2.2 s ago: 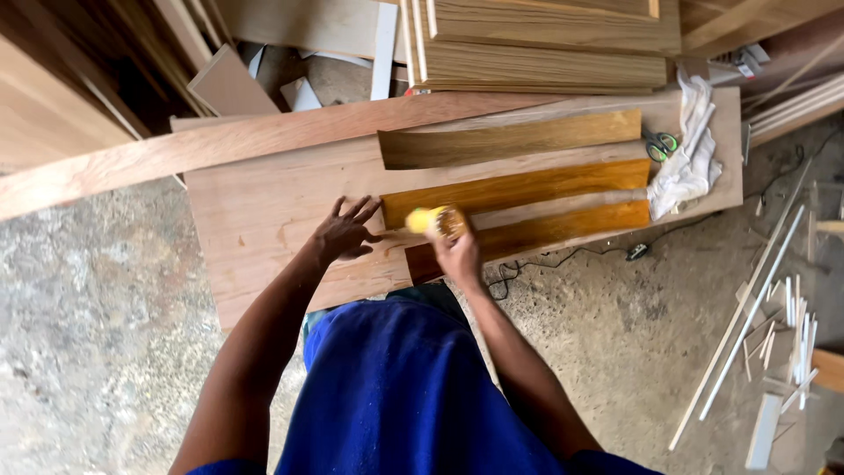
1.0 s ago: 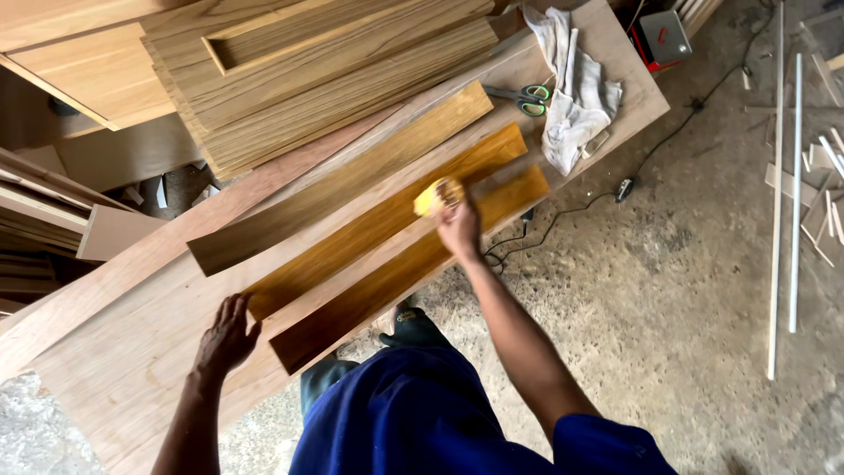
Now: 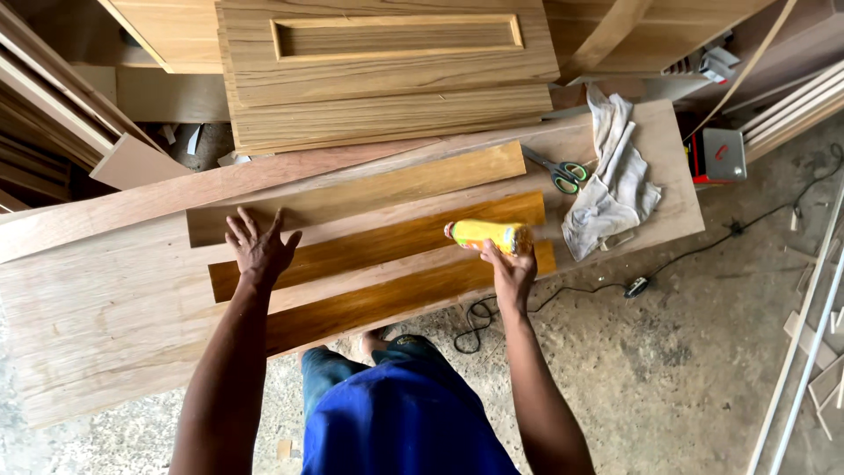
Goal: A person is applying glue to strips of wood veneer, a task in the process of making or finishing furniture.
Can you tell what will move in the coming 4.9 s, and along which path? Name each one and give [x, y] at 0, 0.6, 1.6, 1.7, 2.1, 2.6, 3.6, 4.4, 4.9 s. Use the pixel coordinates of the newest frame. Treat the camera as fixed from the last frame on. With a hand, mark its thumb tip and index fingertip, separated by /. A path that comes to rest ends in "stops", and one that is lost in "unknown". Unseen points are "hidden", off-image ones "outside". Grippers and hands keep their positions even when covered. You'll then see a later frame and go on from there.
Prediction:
small plastic glue bottle: [488, 236] [407, 192] [504, 149] [452, 161] [495, 144] [484, 140] [520, 141] [531, 155] [498, 155]
left hand: [302, 234]/[280, 211] [288, 246]/[270, 223] [294, 249]/[271, 224] [294, 249]/[272, 223] [290, 244]/[270, 222] [293, 246]/[270, 222] [293, 247]/[272, 219] [295, 246]/[275, 214] [277, 269]/[281, 225]
right hand: [486, 247]/[507, 234] [398, 205]/[422, 184] [496, 158]/[521, 145] [438, 172]/[466, 152] [488, 152]/[512, 137] [476, 149]/[500, 130] [513, 145]/[544, 136] [521, 160]/[552, 150] [489, 166]/[514, 135]

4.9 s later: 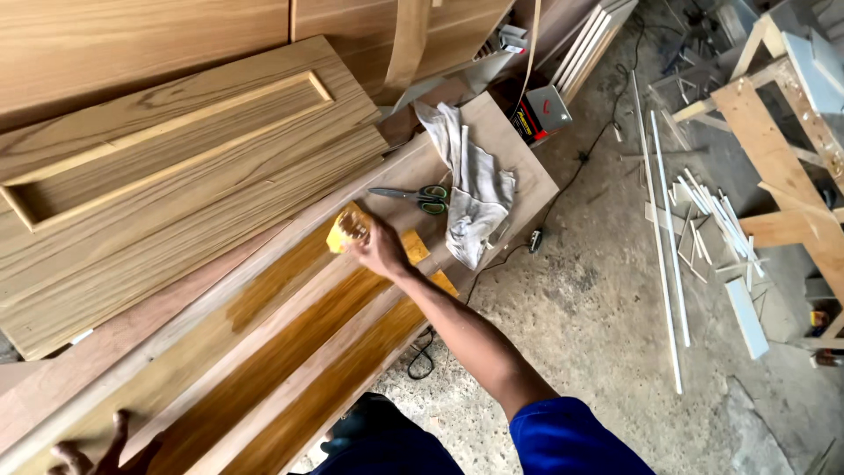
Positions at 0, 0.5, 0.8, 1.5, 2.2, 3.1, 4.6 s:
small plastic glue bottle: [348, 228] [274, 301] [374, 207] [280, 305] [363, 229] [274, 309] [98, 444]
left hand: [155, 459]/[134, 413] [168, 436]/[123, 406] [169, 440]/[125, 414] [168, 439]/[127, 413] [172, 436]/[123, 418] [176, 438]/[127, 416] outside/[95, 454]
right hand: [345, 241]/[355, 203] [283, 323]/[280, 283] [369, 216]/[383, 198] [284, 324]/[285, 288] [359, 241]/[375, 218] [284, 321]/[279, 292] [110, 462]/[111, 420]

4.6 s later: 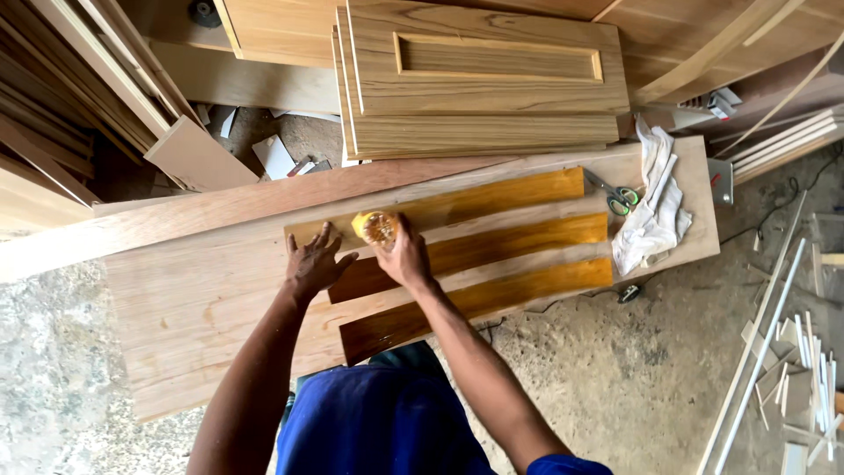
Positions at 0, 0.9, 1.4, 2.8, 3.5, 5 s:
small plastic glue bottle: [374, 227] [497, 194] [428, 221] [472, 213] [398, 214] [391, 203]
left hand: [358, 256]/[344, 237] [339, 250]/[339, 233] [331, 259]/[333, 241] [338, 254]/[326, 250] [304, 281]/[309, 250] [304, 292]/[297, 256]
right hand: [373, 243]/[390, 216] [490, 203]/[514, 190] [426, 229]/[444, 211] [464, 223]/[489, 205] [386, 226]/[411, 205] [381, 214]/[406, 193]

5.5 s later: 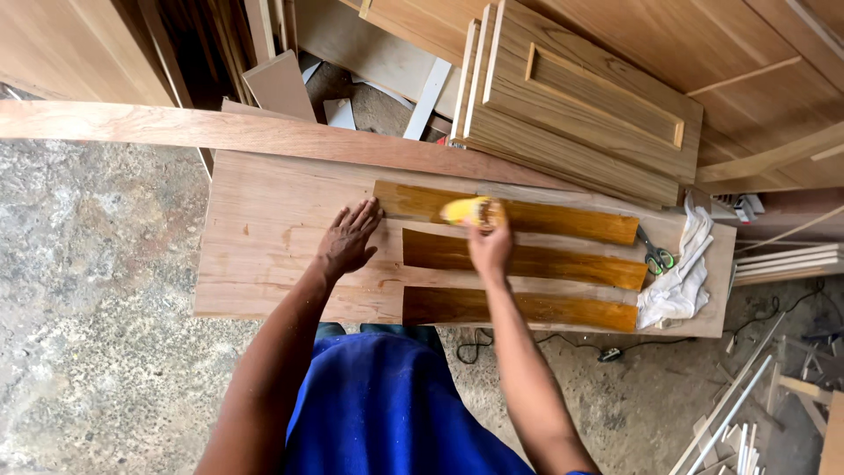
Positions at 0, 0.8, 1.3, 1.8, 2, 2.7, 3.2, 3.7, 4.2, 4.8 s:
small plastic glue bottle: [472, 212] [448, 214] [454, 211] [436, 196] [388, 198] [429, 188] [396, 186] [389, 200] [392, 195] [407, 206]
left hand: [375, 250]/[382, 213] [372, 253]/[381, 214] [371, 254]/[380, 214] [371, 256]/[376, 219] [371, 256]/[373, 221] [371, 257]/[373, 221] [371, 258]/[374, 224] [369, 256]/[370, 223] [374, 252]/[371, 219] [370, 253]/[371, 226]
right hand: [461, 221]/[489, 207] [434, 225]/[463, 209] [445, 221]/[474, 206] [423, 207]/[455, 191] [373, 210]/[399, 187] [419, 196]/[451, 180] [387, 194]/[410, 177] [379, 211]/[404, 189] [385, 209]/[412, 186] [396, 219]/[422, 199]

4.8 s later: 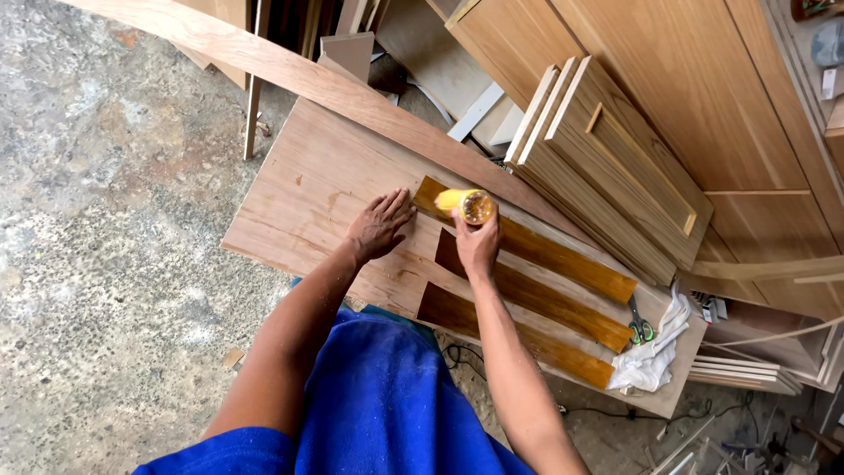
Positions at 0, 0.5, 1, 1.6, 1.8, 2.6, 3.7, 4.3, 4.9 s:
small plastic glue bottle: [466, 205] [465, 217] [468, 212] [447, 213] [438, 205] [465, 213] [550, 356] outside [611, 474]
left hand: [403, 239]/[413, 214] [402, 239]/[414, 213] [400, 239]/[412, 214] [395, 199]/[414, 197] [396, 196]/[412, 195] [403, 195]/[419, 195] [411, 215]/[431, 171] unknown
right hand: [453, 213]/[481, 203] [457, 226]/[482, 214] [457, 221]/[485, 212] [434, 217]/[462, 207] [426, 212]/[453, 201] [456, 220]/[482, 212] [552, 368]/[549, 364] outside outside/[603, 459]

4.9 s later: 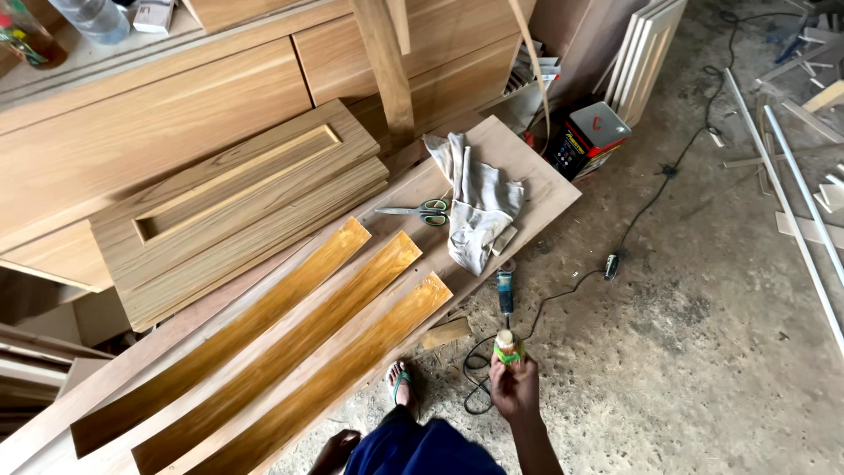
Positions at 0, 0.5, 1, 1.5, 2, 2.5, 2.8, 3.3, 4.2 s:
small plastic glue bottle: [508, 351] [458, 238] [436, 235] [436, 238] [446, 228] [439, 222] stops
wood veneer strip: [323, 385] [323, 385] [323, 385] [323, 385] [323, 385] [323, 385] [323, 385] [302, 380] [278, 415]
left hand: [362, 436]/[363, 434] [353, 420]/[358, 419] [411, 439]/[408, 438] [394, 428]/[393, 428] [393, 432]/[395, 432] [359, 427]/[361, 430] [355, 394]/[361, 404] [324, 404]/[340, 399] [216, 441]/[235, 424]
right hand: [519, 352]/[500, 345] [464, 231]/[445, 241] [436, 230]/[427, 240] [431, 237]/[423, 245] [442, 234]/[432, 239] [426, 313]/[403, 281] [437, 304]/[405, 290] [428, 295]/[392, 282] [406, 318]/[376, 288]

